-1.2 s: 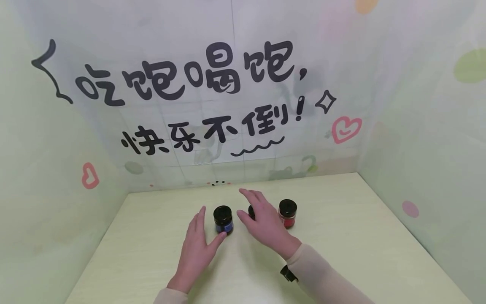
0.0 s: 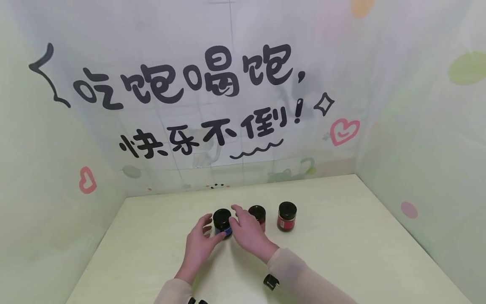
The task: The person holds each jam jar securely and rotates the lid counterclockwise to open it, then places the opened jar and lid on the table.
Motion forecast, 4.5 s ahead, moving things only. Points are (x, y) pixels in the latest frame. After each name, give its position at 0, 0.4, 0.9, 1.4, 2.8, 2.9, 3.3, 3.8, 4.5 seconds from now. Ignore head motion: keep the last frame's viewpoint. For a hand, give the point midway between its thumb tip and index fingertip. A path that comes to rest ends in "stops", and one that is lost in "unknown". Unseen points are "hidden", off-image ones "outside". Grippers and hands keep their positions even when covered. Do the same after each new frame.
blue-labeled jam jar: (223, 225) (223, 226) (223, 227) (223, 222) (231, 235) (232, 236) (236, 242) (240, 240) (245, 245)
black lid with purple-stained underside: (222, 216) (222, 217) (221, 218) (223, 212) (239, 222) (240, 222) (244, 228) (249, 227) (253, 231)
left hand: (212, 222) (214, 223) (213, 223) (213, 217) (227, 224) (228, 225) (233, 231) (238, 233) (247, 245)
right hand: (224, 210) (222, 212) (224, 213) (225, 212) (231, 216) (232, 218) (236, 223) (241, 223) (243, 227)

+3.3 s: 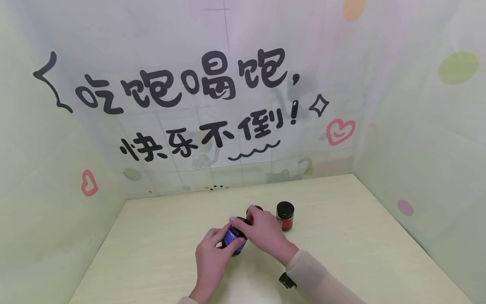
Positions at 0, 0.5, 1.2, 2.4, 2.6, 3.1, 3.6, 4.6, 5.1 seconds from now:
blue-labeled jam jar: (234, 241) (237, 239) (243, 244) (242, 249) (242, 249) (244, 248) (247, 251) (245, 253) (245, 255)
black lid with purple-stained underside: (241, 226) (246, 226) (250, 229) (251, 233) (252, 232) (254, 231) (257, 234) (255, 236) (254, 239)
left hand: (231, 230) (236, 233) (244, 243) (244, 247) (245, 248) (247, 246) (249, 248) stops
right hand: (233, 222) (239, 222) (240, 226) (240, 232) (240, 232) (244, 231) stops

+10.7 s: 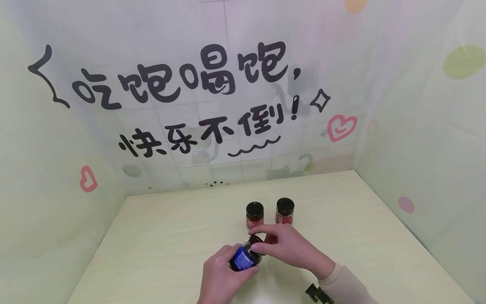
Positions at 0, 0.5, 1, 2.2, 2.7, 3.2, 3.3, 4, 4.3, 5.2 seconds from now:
blue-labeled jam jar: (245, 258) (245, 260) (245, 259) (241, 257) (235, 255) (228, 252) (226, 252) (205, 248) (193, 246) (169, 242)
black lid with purple-stained underside: (257, 244) (258, 245) (259, 246) (261, 245) (269, 245) (279, 243) (282, 243) (302, 241) (313, 237) (344, 232)
left hand: (245, 255) (245, 257) (245, 256) (241, 257) (233, 254) (226, 253) (224, 253) (205, 249) (194, 246) (169, 240)
right hand: (244, 241) (245, 244) (245, 240) (248, 244) (257, 244) (267, 243) (270, 242) (288, 238) (300, 235) (330, 231)

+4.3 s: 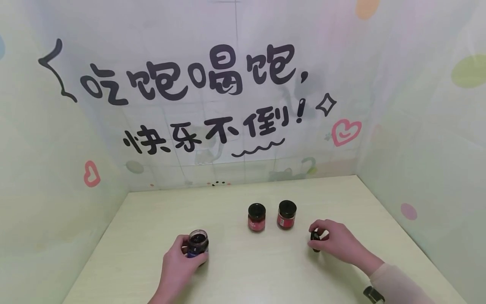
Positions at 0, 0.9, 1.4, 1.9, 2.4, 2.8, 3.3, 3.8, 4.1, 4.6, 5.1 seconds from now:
blue-labeled jam jar: (197, 245) (173, 239) (167, 237) (168, 235) (169, 233) (169, 234) (173, 231) stops
black lid with purple-stained underside: (316, 241) (346, 237) (347, 236) (342, 233) stops
left hand: (196, 245) (171, 239) (165, 235) (164, 234) (164, 233) (164, 230) (162, 218) (166, 207) (175, 202) (185, 201) (195, 199)
right hand: (302, 237) (332, 235) (339, 236) (337, 236) (333, 232) (332, 232) (330, 222) (323, 209) (313, 199) (299, 188) (285, 184)

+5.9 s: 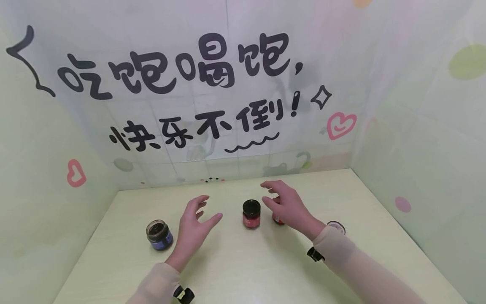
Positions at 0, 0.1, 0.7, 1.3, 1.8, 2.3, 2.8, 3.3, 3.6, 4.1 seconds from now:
pink-labeled jam jar with black lid: (251, 215) (251, 215) (251, 215) (251, 215) (252, 215) (251, 215) (249, 215) (244, 217) (242, 218) (238, 221)
left hand: (209, 204) (211, 204) (227, 209) (236, 211) (240, 211) (242, 214) (240, 214) (235, 213) (233, 213) (230, 215)
right hand: (255, 192) (253, 193) (248, 203) (250, 207) (250, 209) (250, 211) (248, 211) (245, 214) (241, 216) (238, 219)

